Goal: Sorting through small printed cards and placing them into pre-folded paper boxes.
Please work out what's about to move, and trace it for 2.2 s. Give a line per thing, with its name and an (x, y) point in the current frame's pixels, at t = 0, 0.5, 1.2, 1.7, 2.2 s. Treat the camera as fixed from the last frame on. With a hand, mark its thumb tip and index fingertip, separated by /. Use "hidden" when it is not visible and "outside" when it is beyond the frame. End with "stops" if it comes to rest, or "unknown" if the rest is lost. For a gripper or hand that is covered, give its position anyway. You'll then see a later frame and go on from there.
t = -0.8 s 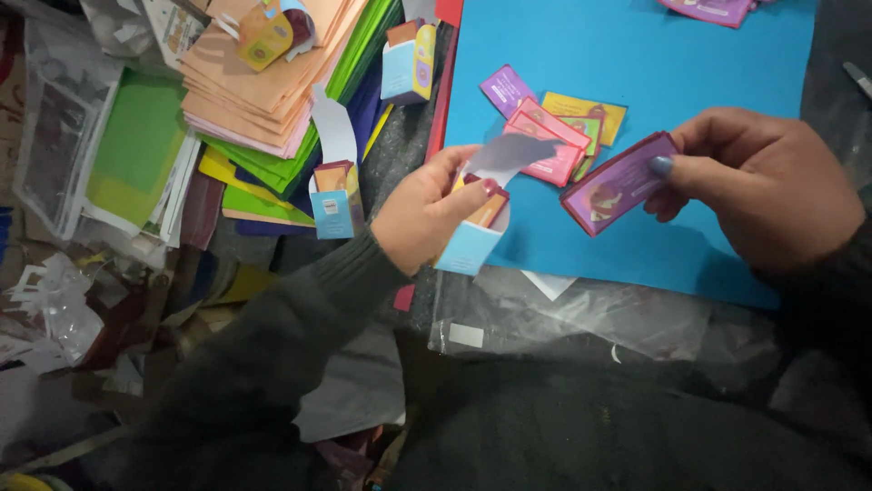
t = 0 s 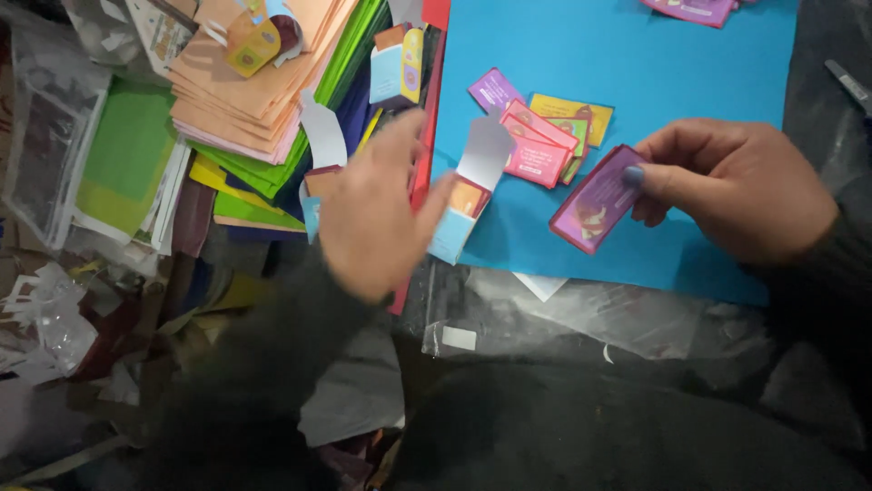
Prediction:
stack of printed cards with purple top card: (598, 199) (589, 224) (585, 203) (583, 208) (574, 200)
left hand: (449, 181)/(414, 119) (594, 240)/(629, 235) (583, 204)/(612, 214) (579, 206)/(612, 207) (545, 183)/(603, 188)
right hand: (643, 174)/(632, 175) (624, 206)/(599, 186) (621, 207)/(614, 160) (632, 196)/(633, 196) (647, 207)/(647, 184)

